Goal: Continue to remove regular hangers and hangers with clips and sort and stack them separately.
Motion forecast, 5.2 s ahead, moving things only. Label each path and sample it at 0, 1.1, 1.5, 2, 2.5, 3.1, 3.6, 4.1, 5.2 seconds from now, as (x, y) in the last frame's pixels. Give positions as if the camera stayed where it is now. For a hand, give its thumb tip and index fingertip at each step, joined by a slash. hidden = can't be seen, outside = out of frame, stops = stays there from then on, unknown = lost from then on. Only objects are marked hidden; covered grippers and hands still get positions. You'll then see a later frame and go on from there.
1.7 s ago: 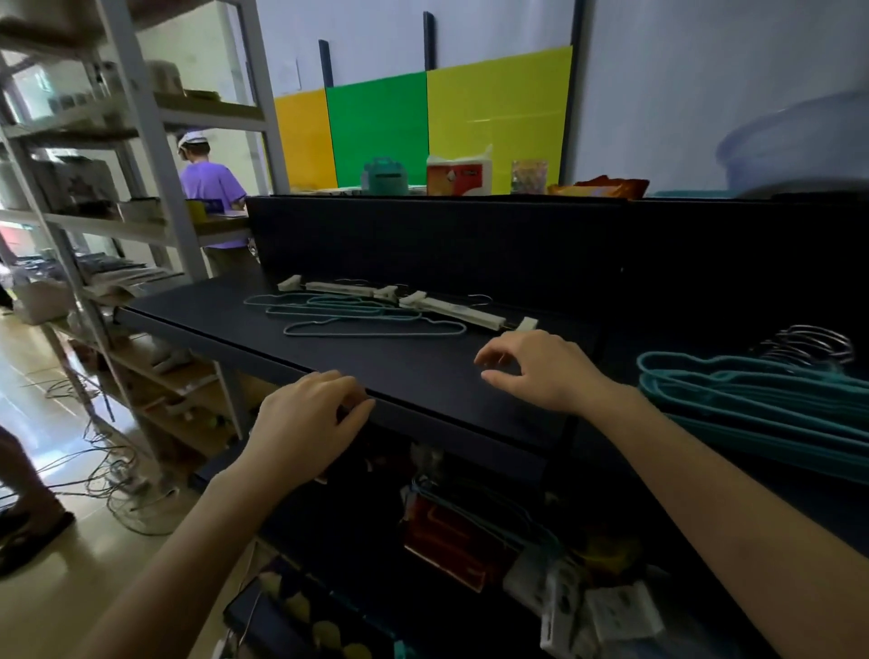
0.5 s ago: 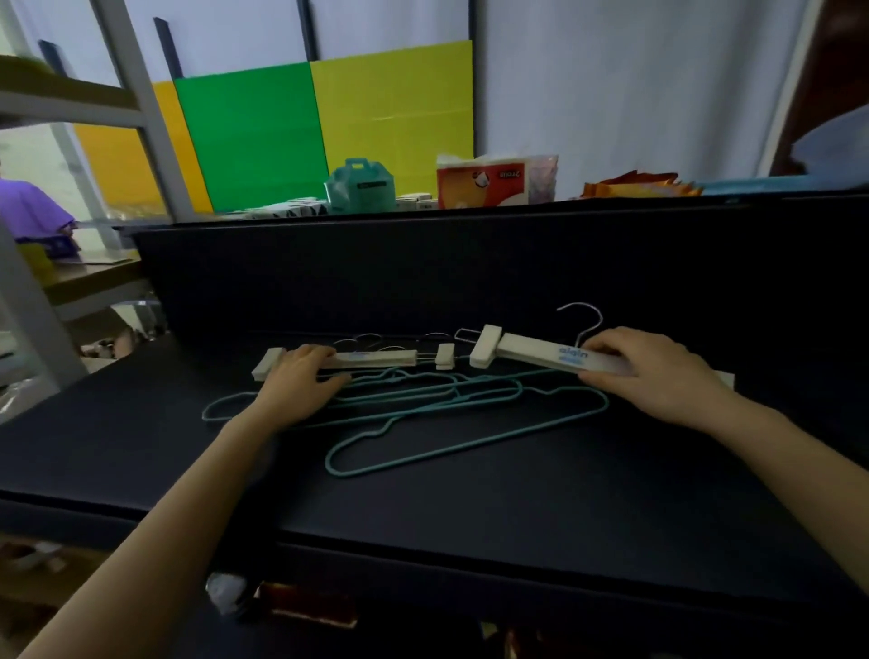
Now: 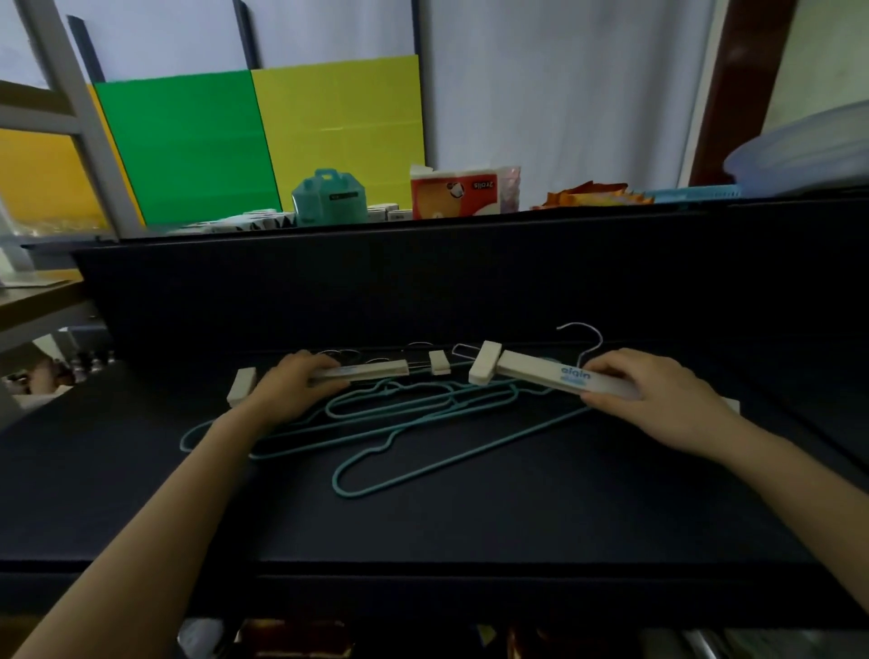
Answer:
white clip hanger: (577, 378) (641, 393) (620, 385) (659, 373) outside outside outside outside outside
white clip hanger: (346, 372) (364, 373) (361, 345) (412, 319) (595, 304) outside outside outside outside
left hand: (346, 381)/(341, 369) (360, 380)/(364, 357) (353, 360)/(358, 329) (405, 330)/(408, 299) (603, 317)/(599, 281) outside outside outside outside
right hand: (578, 393)/(575, 369) (640, 410)/(636, 382) (620, 404)/(617, 374) (657, 390)/(651, 363) outside outside outside outside outside

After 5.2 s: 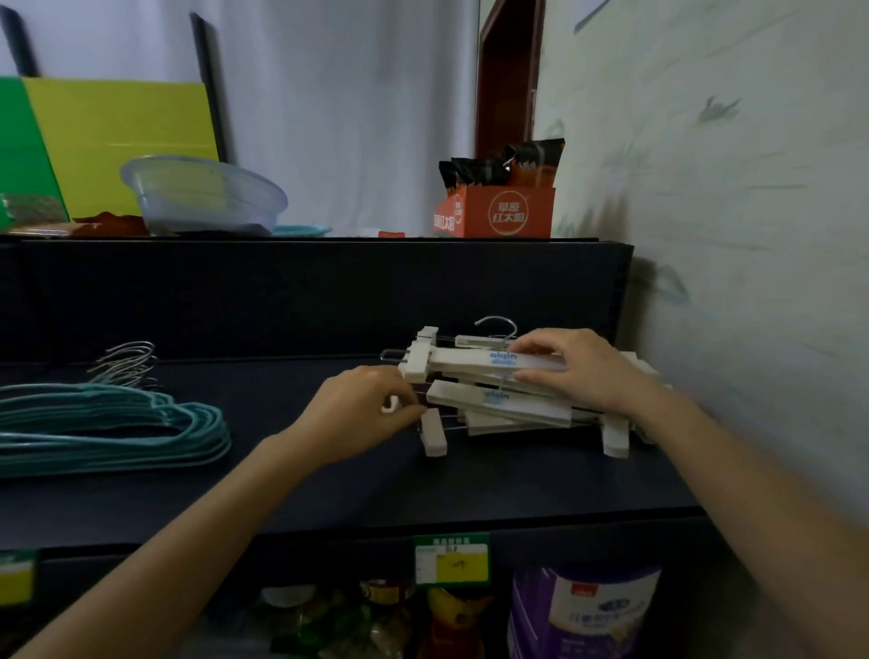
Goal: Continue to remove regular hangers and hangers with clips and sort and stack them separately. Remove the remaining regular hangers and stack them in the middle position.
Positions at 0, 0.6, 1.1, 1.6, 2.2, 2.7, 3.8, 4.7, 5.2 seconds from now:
white clip hanger: (505, 361) (472, 376) (396, 392) hidden hidden hidden hidden hidden hidden
left hand: (423, 403)/(421, 402) (309, 373)/(312, 373) outside outside outside outside outside outside outside
right hand: (511, 374)/(501, 350) (444, 359)/(445, 343) (52, 425)/(64, 404) outside outside outside outside outside outside

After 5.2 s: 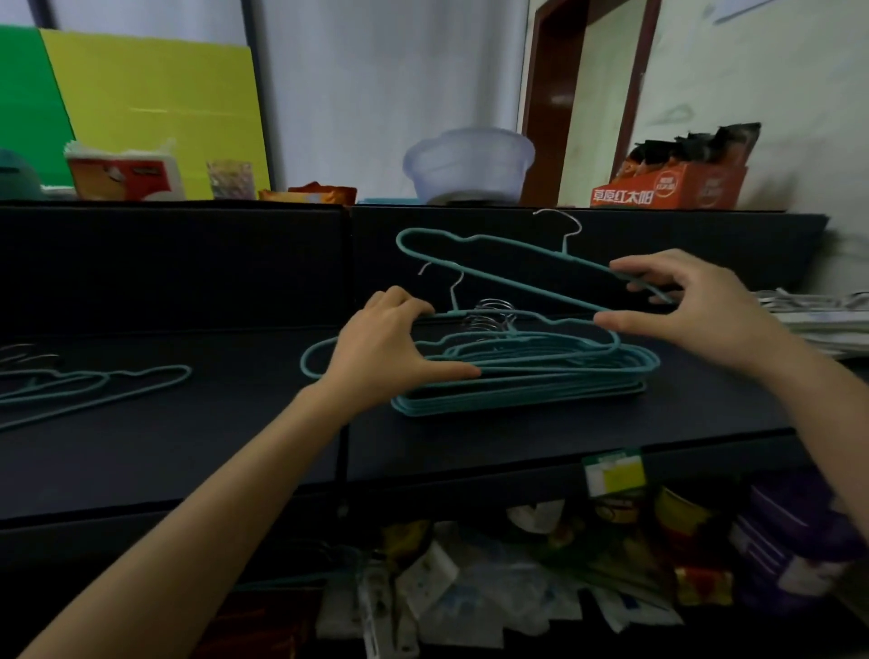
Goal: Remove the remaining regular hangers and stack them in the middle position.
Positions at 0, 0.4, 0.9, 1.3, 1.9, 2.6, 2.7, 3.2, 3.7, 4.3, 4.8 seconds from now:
teal regular hanger: (540, 276) (595, 289) (527, 331) (498, 347) hidden hidden hidden hidden hidden hidden hidden
teal regular hanger: (459, 345) (498, 353) hidden hidden hidden hidden hidden hidden hidden hidden hidden
teal regular hanger: (30, 386) (30, 386) (30, 386) (30, 386) (30, 386) outside outside outside outside (28, 266) (533, 314)
teal regular hanger: (75, 395) (75, 395) (75, 395) (75, 395) (75, 395) (42, 413) (39, 415) (41, 414) (64, 397) (324, 273) (585, 258)
left hand: (480, 368)/(437, 303) (539, 369)/(486, 320) (410, 351)/(387, 334) (317, 369)/(302, 359) (94, 370)/(86, 355) outside outside outside outside (150, 326)/(140, 273) (498, 350)/(448, 292)
right hand: (603, 321)/(600, 261) (648, 332)/(632, 273) (577, 356)/(556, 309) (544, 359)/(524, 315) (285, 328)/(276, 317) (99, 402)/(119, 352) (81, 406)/(112, 352) (49, 411)/(94, 361) (41, 417)/(91, 338) (335, 296)/(375, 231) (617, 279)/(636, 236)

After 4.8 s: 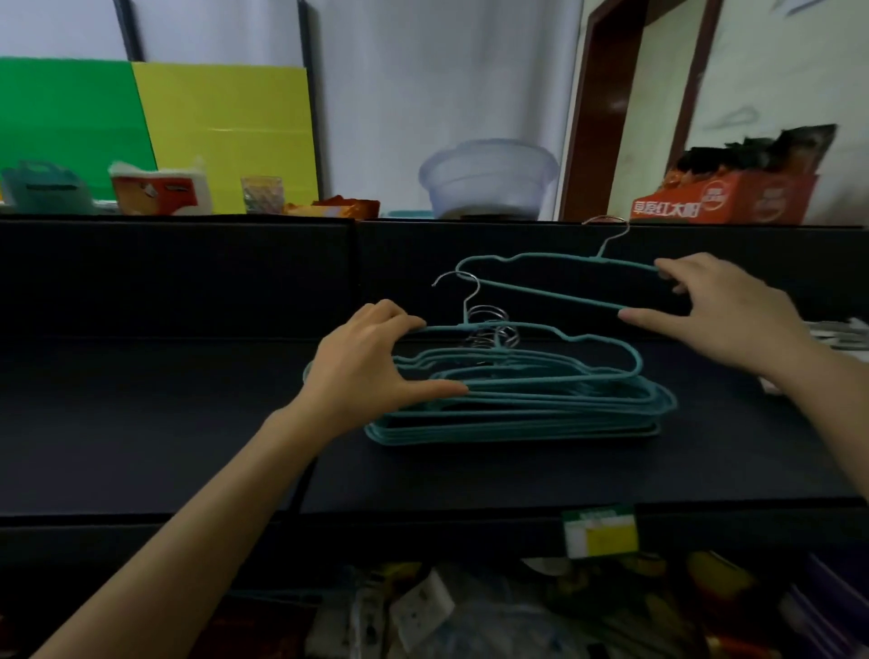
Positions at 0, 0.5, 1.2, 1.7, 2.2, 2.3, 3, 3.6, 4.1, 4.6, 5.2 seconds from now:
teal regular hanger: (470, 356) (523, 374) hidden hidden hidden hidden hidden hidden hidden hidden hidden
teal regular hanger: (591, 281) (674, 272) (508, 374) hidden hidden hidden hidden hidden hidden hidden hidden
stack of teal hangers: (516, 404) (516, 404) (516, 404) (502, 398) stops
left hand: (467, 384)/(430, 316) (547, 395)/(502, 335) (368, 339)/(365, 346) (365, 347)/(405, 366) (421, 389)/(404, 382) (416, 391)/(400, 383) (408, 403)/(398, 391) (416, 401)/(404, 399) (413, 396)/(398, 399) (362, 324)/(412, 382) (365, 324)/(429, 373)
right hand: (619, 308)/(653, 258) (726, 306)/(739, 261) (583, 399)/(559, 339) (672, 338)/(624, 348) (605, 366)/(596, 364) (608, 389)/(601, 382) (618, 394)/(607, 381) (611, 390)/(607, 377) (617, 389)/(611, 384) (666, 302)/(602, 350) (674, 310)/(588, 348)

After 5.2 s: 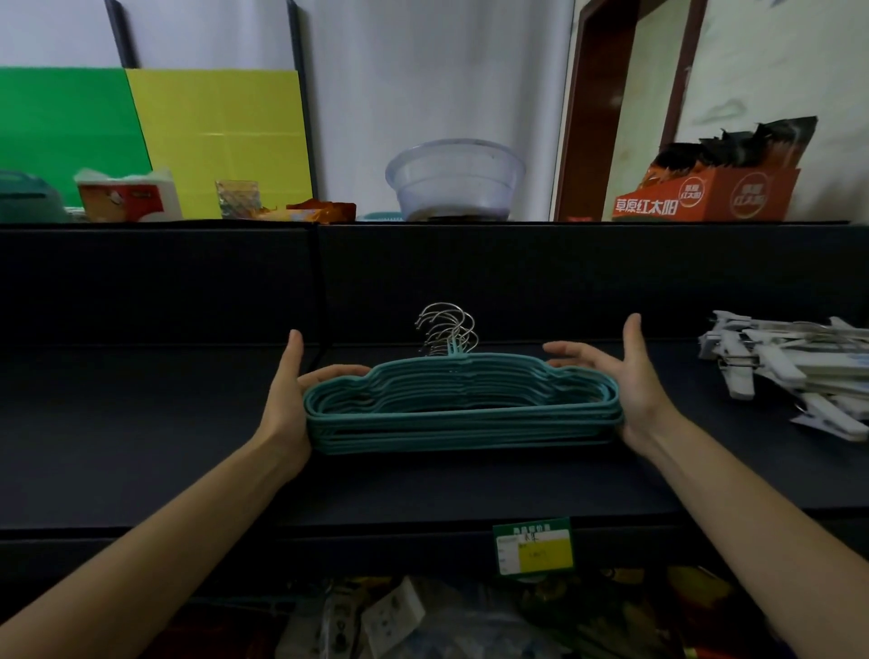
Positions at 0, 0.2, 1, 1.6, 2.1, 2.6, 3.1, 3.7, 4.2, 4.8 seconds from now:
left hand: (305, 331)/(375, 381) (305, 330)/(374, 376) (297, 336)/(373, 377) (371, 404)/(387, 398) (359, 391)/(352, 390) (370, 389)/(378, 387) (363, 402)/(366, 396) (339, 394)/(337, 390) (374, 410)/(372, 401) (357, 409)/(338, 406)
right hand: (626, 313)/(543, 352) (623, 314)/(540, 358) (655, 328)/(564, 367) (565, 372)/(546, 371) (568, 390)/(566, 384) (566, 396)/(549, 378) (574, 402)/(569, 390) (586, 390)/(594, 389) (558, 399)/(563, 387) (571, 399)/(584, 393)

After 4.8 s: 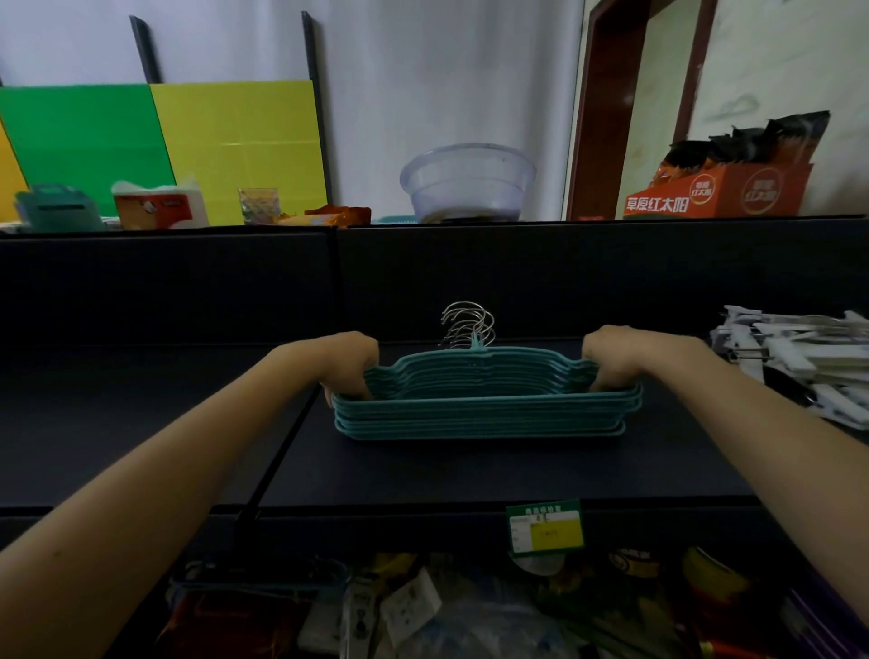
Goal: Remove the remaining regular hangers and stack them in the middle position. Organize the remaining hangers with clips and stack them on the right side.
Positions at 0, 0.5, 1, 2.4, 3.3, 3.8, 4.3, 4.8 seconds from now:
stack of teal hangers: (483, 394) (483, 395) (484, 394) (490, 394) (479, 394) (462, 386) stops
left hand: (376, 401)/(359, 397) (373, 392)/(355, 397) (331, 329)/(398, 367) (346, 335)/(398, 373) (345, 357)/(378, 362) (339, 353)/(367, 355) (431, 280)/(451, 271) (752, 311)/(746, 309)
right hand: (582, 392)/(594, 385) (593, 390)/(615, 388) (651, 310)/(571, 332) (635, 327)/(572, 366) (630, 342)/(584, 370) (595, 340)/(564, 360) (616, 345)/(606, 372) outside

